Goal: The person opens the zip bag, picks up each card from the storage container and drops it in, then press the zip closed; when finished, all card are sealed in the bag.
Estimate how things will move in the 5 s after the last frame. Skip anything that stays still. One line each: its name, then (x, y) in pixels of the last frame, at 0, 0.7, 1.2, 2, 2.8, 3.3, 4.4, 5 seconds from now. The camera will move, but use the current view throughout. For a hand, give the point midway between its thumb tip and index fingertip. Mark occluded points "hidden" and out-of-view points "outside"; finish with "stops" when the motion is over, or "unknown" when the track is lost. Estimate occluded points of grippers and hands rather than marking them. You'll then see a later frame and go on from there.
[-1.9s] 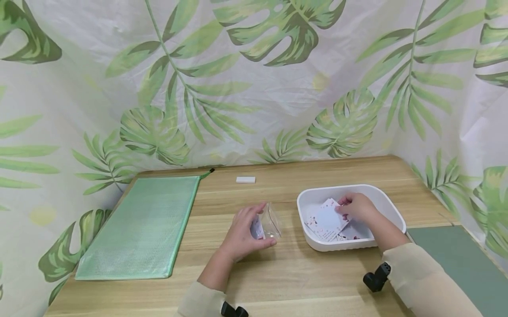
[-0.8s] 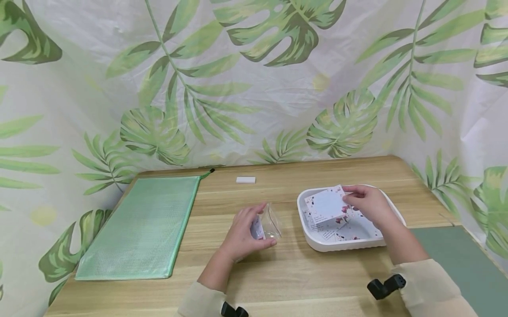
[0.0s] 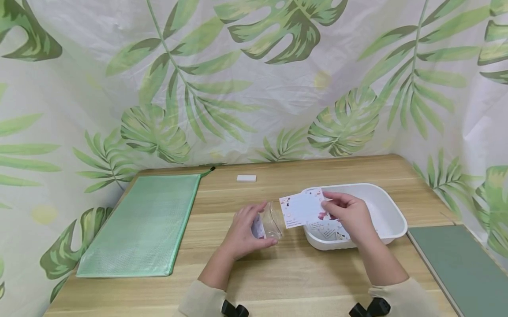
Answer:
floral printed card: (302, 208) (286, 218) (271, 223) (266, 227) stops
floral printed card: hidden hidden (327, 219) (327, 219) (327, 219) (327, 219) (327, 219) (326, 202)
right hand: (313, 197) (290, 206) (273, 214) (263, 219) (321, 197) (324, 205) (323, 206) (326, 188)

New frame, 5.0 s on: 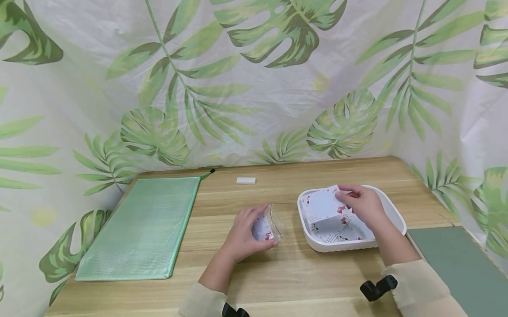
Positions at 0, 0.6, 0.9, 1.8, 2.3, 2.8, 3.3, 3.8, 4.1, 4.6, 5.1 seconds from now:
floral printed card: (325, 204) (296, 211) (292, 218) (277, 222) (267, 226) (265, 229) (260, 230) stops
right hand: (326, 190) (305, 202) (302, 207) (282, 210) (269, 219) (263, 223) (295, 202) (321, 209) (323, 215) (324, 215) (326, 203)

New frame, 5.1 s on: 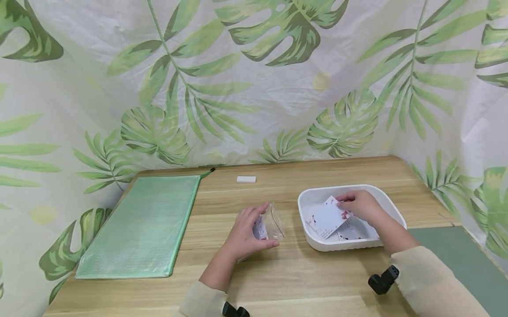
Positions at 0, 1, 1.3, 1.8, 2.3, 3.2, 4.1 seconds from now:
floral printed card: (328, 217) (300, 209) (296, 217) (283, 222) (272, 226) (266, 229) (266, 229)
right hand: (326, 202) (309, 200) (303, 206) (287, 212) (274, 218) (277, 213) (341, 212)

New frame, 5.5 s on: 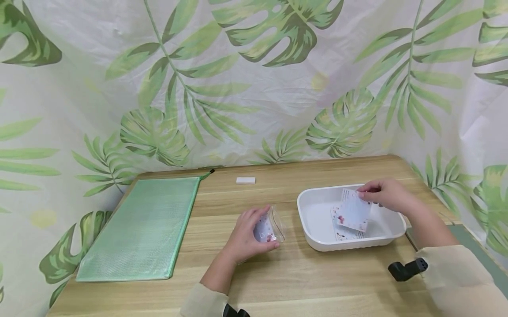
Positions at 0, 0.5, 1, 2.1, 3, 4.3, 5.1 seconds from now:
floral printed card: (354, 210) (322, 194) (296, 215) (285, 217) (268, 227) (262, 230) hidden
right hand: (347, 196) (331, 189) (306, 209) (292, 210) (269, 225) (315, 198) (331, 215)

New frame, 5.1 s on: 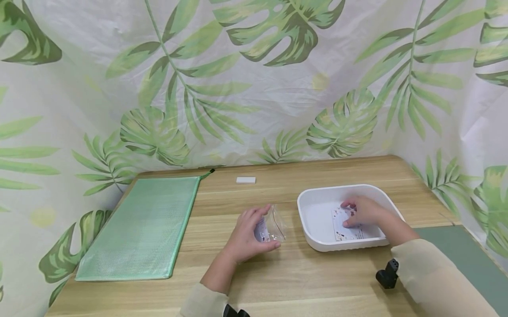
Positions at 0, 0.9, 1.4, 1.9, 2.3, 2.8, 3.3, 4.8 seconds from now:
floral printed card: (347, 224) (348, 221) (347, 220) (345, 219) (339, 210) (331, 201) (301, 211) (270, 226)
right hand: (331, 215) (337, 210) (337, 207) (337, 203) (339, 198) (334, 188) (311, 202) (268, 219)

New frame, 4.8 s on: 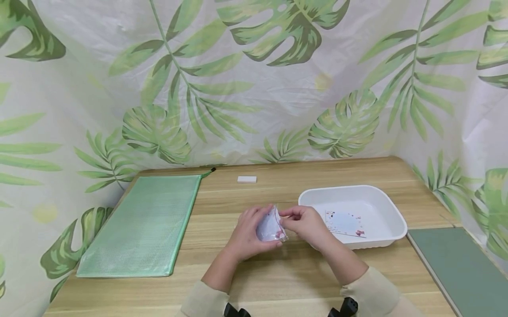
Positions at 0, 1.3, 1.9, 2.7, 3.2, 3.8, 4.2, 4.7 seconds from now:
floral printed card: (271, 225) (266, 227) stops
floral printed card: (345, 224) (345, 224) (345, 222) (343, 219) (340, 206) (321, 202) (298, 209) (293, 215)
right hand: (270, 218) (314, 200) (342, 220) (345, 217) (342, 197) (327, 191) (307, 197) (298, 201)

